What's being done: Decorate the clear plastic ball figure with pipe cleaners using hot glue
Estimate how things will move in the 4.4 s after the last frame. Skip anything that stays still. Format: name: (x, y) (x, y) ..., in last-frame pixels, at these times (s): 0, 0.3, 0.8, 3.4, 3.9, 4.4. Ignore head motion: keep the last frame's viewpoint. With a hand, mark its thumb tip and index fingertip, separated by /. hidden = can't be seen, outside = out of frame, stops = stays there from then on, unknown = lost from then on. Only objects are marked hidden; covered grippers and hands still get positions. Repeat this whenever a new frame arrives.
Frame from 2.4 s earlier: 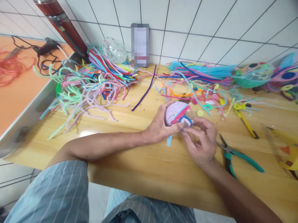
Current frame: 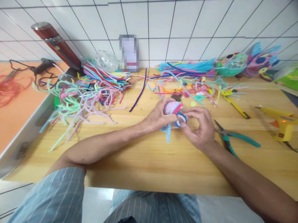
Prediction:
plastic ball figure covered in pipe cleaners: (174, 113) (175, 113) (176, 112) (175, 94) stops
yellow hot glue gun: (282, 121) (282, 121) (282, 121) (221, 89) (224, 104) (220, 104)
left hand: (179, 118)/(175, 103) (180, 118)/(174, 104) (175, 107)/(175, 98) (179, 107)/(174, 84) stops
right hand: (182, 122)/(183, 115) (180, 122)/(180, 113) (184, 119)/(184, 113) (211, 94)/(214, 102) (214, 107)/(209, 105) (212, 106)/(204, 96)

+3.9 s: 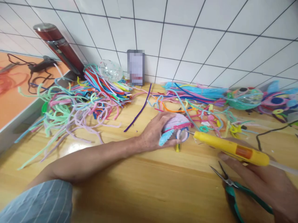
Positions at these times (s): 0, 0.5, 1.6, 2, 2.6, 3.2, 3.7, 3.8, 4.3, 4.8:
yellow hot glue gun: (232, 149) (227, 150) (223, 149) stops
right hand: (221, 155)/(216, 149) (220, 156)/(212, 142) (219, 152)/(214, 141) (219, 152)/(211, 143) stops

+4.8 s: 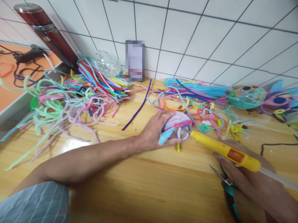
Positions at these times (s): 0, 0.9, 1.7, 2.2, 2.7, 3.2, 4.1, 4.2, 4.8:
yellow hot glue gun: (226, 152) (227, 151) (225, 152) outside outside outside stops
right hand: (220, 154)/(213, 144) (220, 155)/(212, 144) (218, 155)/(211, 145) outside/(295, 166) (290, 180)/outside (196, 147)/(189, 136) (187, 140)/(179, 130) (190, 140)/(182, 131) (188, 141)/(183, 131)

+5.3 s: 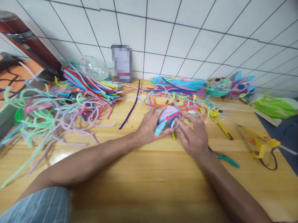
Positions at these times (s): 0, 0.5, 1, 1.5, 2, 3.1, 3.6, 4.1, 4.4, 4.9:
left hand: (174, 132)/(168, 108) (174, 132)/(168, 108) (171, 130)/(169, 107) (166, 127)/(170, 108) (172, 129)/(171, 110) (173, 128)/(172, 111) (172, 128)/(172, 110) (172, 127)/(173, 111) (173, 127)/(173, 111) (172, 129)/(175, 112)
right hand: (179, 128)/(175, 118) (178, 128)/(176, 118) (177, 129)/(175, 118) (176, 129)/(175, 118) (174, 131)/(173, 121) (174, 130)/(173, 123) (174, 131)/(172, 123) (174, 131)/(174, 122) (174, 131)/(177, 121) (204, 125)/(204, 117)

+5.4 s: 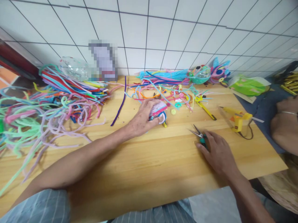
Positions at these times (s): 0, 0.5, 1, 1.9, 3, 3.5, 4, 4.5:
green-handled needle-nose pliers: (203, 139) (193, 130) (178, 125) (174, 125) stops
right hand: (197, 143)/(202, 132) (189, 132)/(189, 125) (174, 128)/(175, 121) (172, 128)/(171, 122) (173, 130)/(172, 127) (173, 129)/(171, 123) stops

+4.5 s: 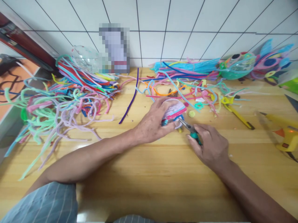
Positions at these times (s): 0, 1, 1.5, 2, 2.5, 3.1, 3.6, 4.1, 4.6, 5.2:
green-handled needle-nose pliers: (194, 134) (192, 135) (192, 138) (191, 137) (191, 137) (190, 137) (189, 136) (191, 137) (197, 141) (198, 128)
right hand: (189, 135)/(189, 127) (188, 138)/(188, 133) (192, 138)/(187, 140) (190, 139)/(186, 140) (190, 139)/(186, 140) (189, 139)/(186, 141) (188, 139)/(185, 141) (192, 140)/(186, 139) (199, 140)/(188, 138) (193, 132)/(194, 122)

